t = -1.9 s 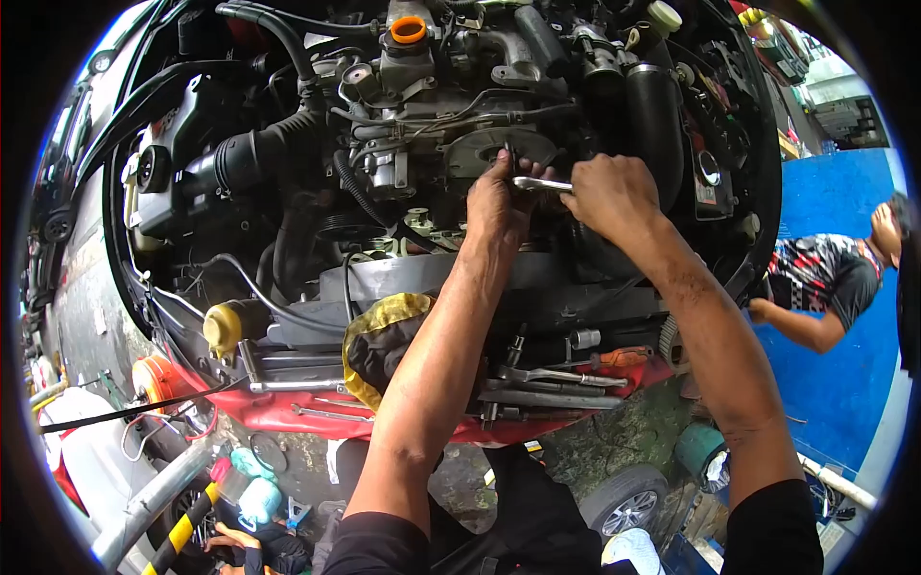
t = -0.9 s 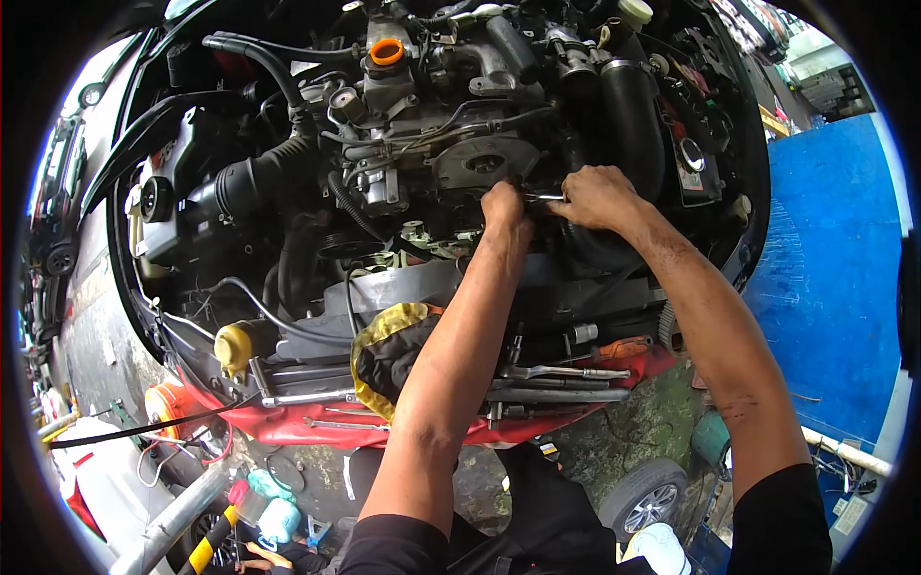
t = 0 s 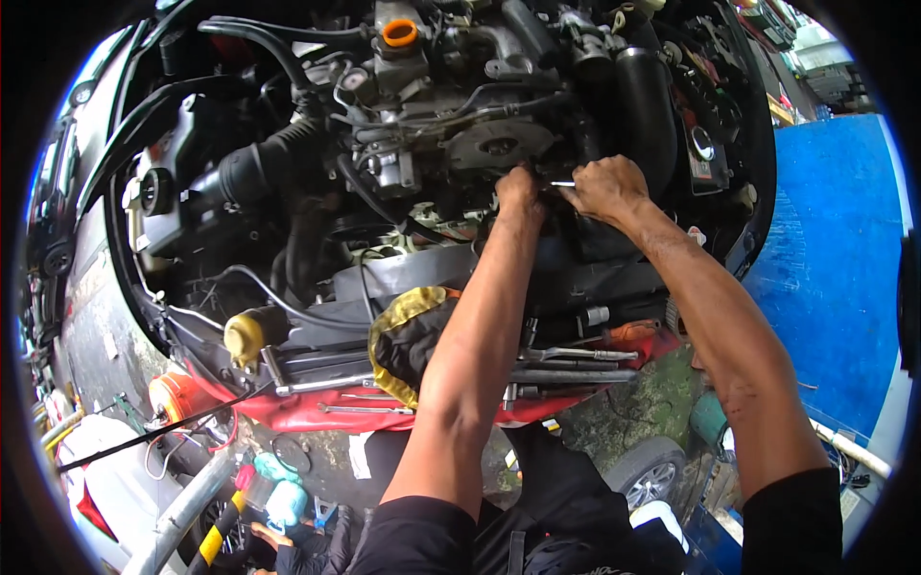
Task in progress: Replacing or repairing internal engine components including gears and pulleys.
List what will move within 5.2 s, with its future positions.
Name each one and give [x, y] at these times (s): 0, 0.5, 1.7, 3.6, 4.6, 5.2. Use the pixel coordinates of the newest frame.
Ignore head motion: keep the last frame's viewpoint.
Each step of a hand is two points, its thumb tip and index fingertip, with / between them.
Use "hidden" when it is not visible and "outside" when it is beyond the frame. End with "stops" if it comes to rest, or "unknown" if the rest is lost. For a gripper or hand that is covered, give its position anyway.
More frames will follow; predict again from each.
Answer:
chrome ratchet wrench with socket: [561, 184] [501, 192] [497, 195] [515, 198] [503, 193] [502, 194]
left hand: [528, 163]/[537, 156] [457, 178]/[467, 169] [466, 176]/[476, 170] [474, 186]/[468, 191] [468, 186]/[482, 181] [461, 182]/[474, 173]
right hand: [569, 193]/[588, 191] [518, 196]/[530, 191] [525, 196]/[522, 198] [508, 195]/[505, 193] [521, 194]/[518, 187] [531, 195]/[529, 194]

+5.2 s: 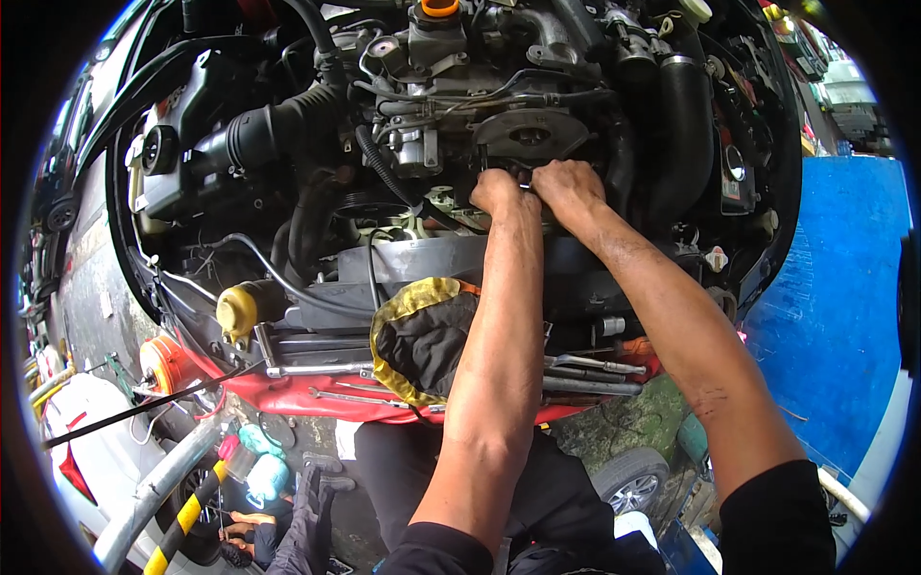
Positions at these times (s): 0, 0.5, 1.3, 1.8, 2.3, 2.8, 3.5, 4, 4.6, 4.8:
right hand: [556, 192]/[553, 190] [555, 188]/[552, 189] [537, 191]/[533, 185] [554, 194]/[550, 192] [549, 186]/[547, 189] [546, 188]/[545, 190] [538, 194]/[533, 191] [553, 190]/[551, 188] [551, 184]/[549, 189] [549, 183]/[547, 184]

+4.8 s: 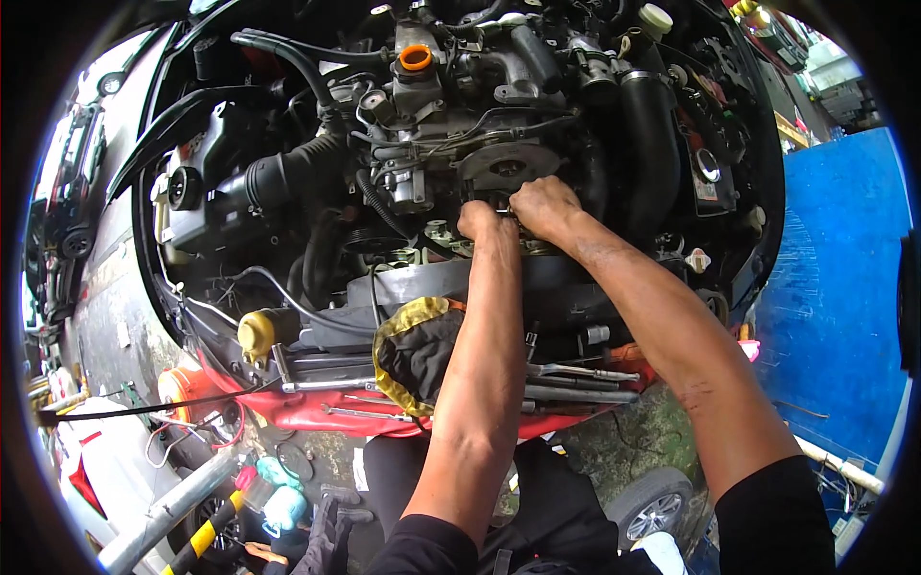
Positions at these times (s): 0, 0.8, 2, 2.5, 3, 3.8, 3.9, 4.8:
chrome ratchet wrench with socket: [507, 211] [516, 215] [511, 215] [517, 217] [548, 198] [557, 193] [560, 193] [549, 186]
left hand: [469, 203]/[480, 190] [478, 204]/[477, 207] [480, 200]/[490, 194] [473, 200]/[490, 190] [504, 169]/[522, 171] [505, 161]/[527, 164] [505, 160]/[528, 161] [508, 158]/[521, 164]
right hand: [530, 208]/[529, 210] [524, 223]/[520, 218] [531, 209]/[531, 212] [543, 214]/[544, 214] [557, 211]/[581, 207] [561, 199]/[592, 195] [560, 197]/[593, 196] [552, 201]/[585, 192]

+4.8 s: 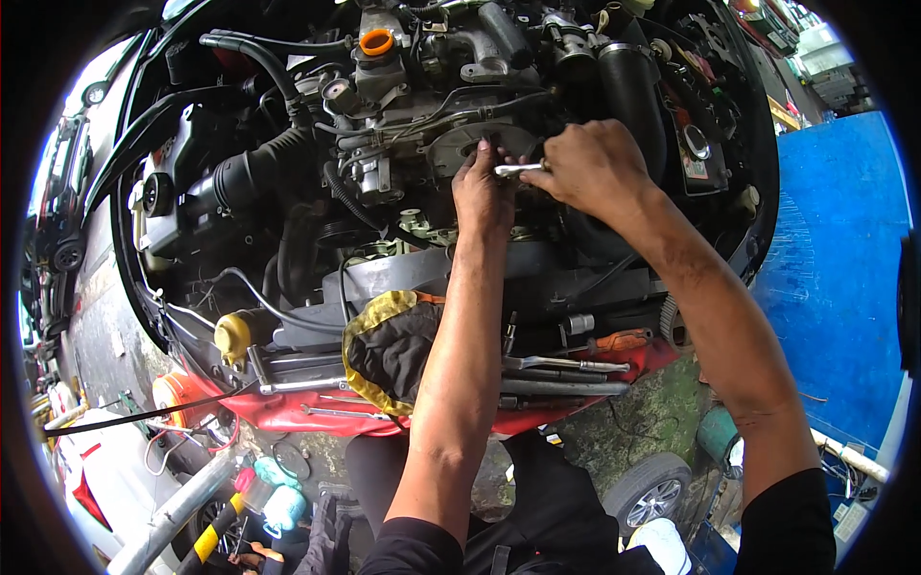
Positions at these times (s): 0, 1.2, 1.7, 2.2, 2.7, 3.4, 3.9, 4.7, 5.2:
chrome ratchet wrench with socket: [524, 168] [542, 187] [549, 187] [530, 180] [541, 189] [494, 195] [500, 198] [489, 198] [490, 197]
left hand: [479, 141]/[494, 146] [503, 165]/[512, 159] [508, 158]/[520, 153] [510, 168]/[520, 167] [511, 169]/[522, 166] [444, 184]/[462, 178] [442, 190]/[459, 192] [441, 197]/[469, 193] [443, 196]/[468, 192]
right hand: [527, 183]/[563, 172] [547, 197]/[576, 191] [551, 193]/[583, 190] [535, 198]/[560, 194] [545, 200]/[567, 194] [502, 194]/[513, 193] [507, 199]/[507, 200] [512, 201]/[511, 199] [517, 200]/[515, 201]

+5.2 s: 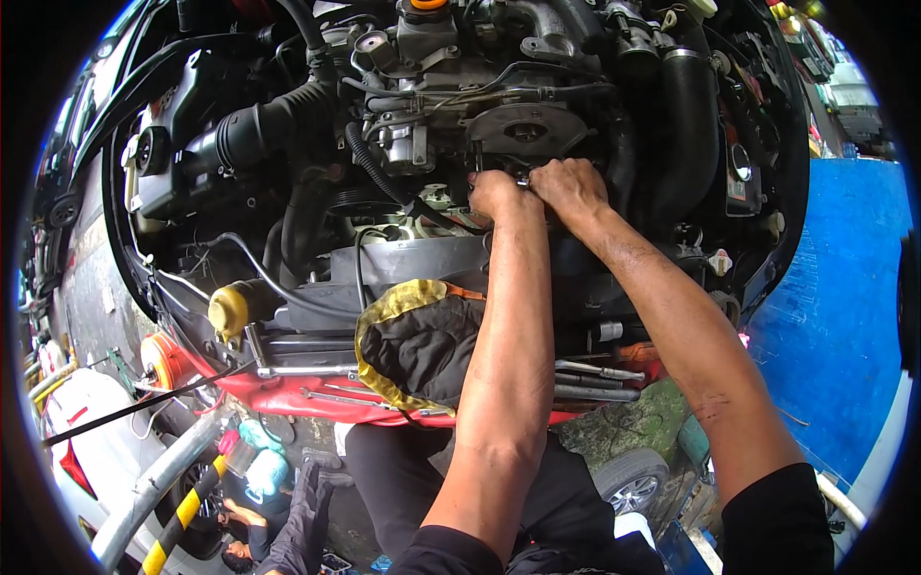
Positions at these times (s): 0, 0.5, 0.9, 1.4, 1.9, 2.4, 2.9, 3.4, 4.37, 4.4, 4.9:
chrome ratchet wrench with socket: [524, 181] [524, 181] [521, 183] [561, 177] [569, 171] [518, 182] [513, 182] [514, 183] [569, 172] [570, 173] [581, 166]
left hand: [472, 173]/[498, 171] [470, 171]/[502, 169] [468, 174]/[497, 169] [502, 151]/[526, 144] [523, 129]/[548, 134] [473, 173]/[485, 165] [480, 172]/[488, 164] [482, 178]/[487, 170] [526, 125]/[546, 130] [527, 124]/[545, 130] [527, 120]/[540, 135]
right hand: [553, 189]/[550, 189] [550, 189]/[548, 189] [548, 185]/[549, 190] [575, 192]/[606, 190] [577, 187]/[607, 203] [514, 192]/[543, 191] [538, 191]/[539, 186] [538, 189]/[543, 192] [572, 181]/[599, 192] [572, 182]/[601, 189] [583, 175]/[619, 180]

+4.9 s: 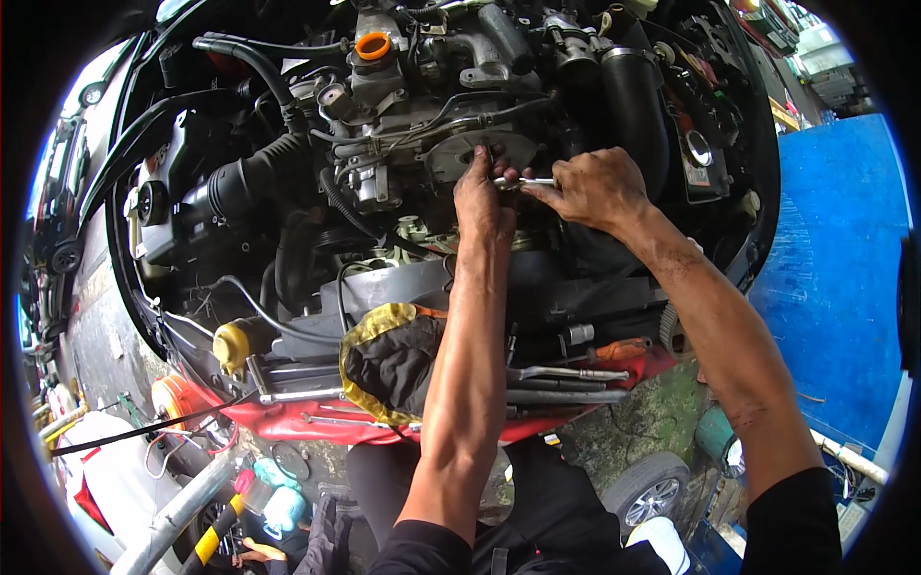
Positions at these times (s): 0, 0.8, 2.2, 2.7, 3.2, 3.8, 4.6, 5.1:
chrome ratchet wrench with socket: [532, 181] [516, 185] [487, 205] [482, 203] [481, 203] [479, 202] [522, 182] [518, 181]
left hand: [477, 146]/[492, 158] [507, 166]/[514, 162] [447, 189]/[455, 182] [453, 186]/[458, 178] [450, 188]/[456, 180] [450, 185]/[457, 179] [471, 160]/[496, 158] [476, 151]/[490, 157]
right hand: [533, 189]/[572, 188] [543, 200]/[551, 200] [497, 211]/[497, 210] [506, 205]/[507, 206] [504, 207]/[507, 209] [503, 202]/[506, 205] [530, 198]/[562, 201] [522, 191]/[553, 179]

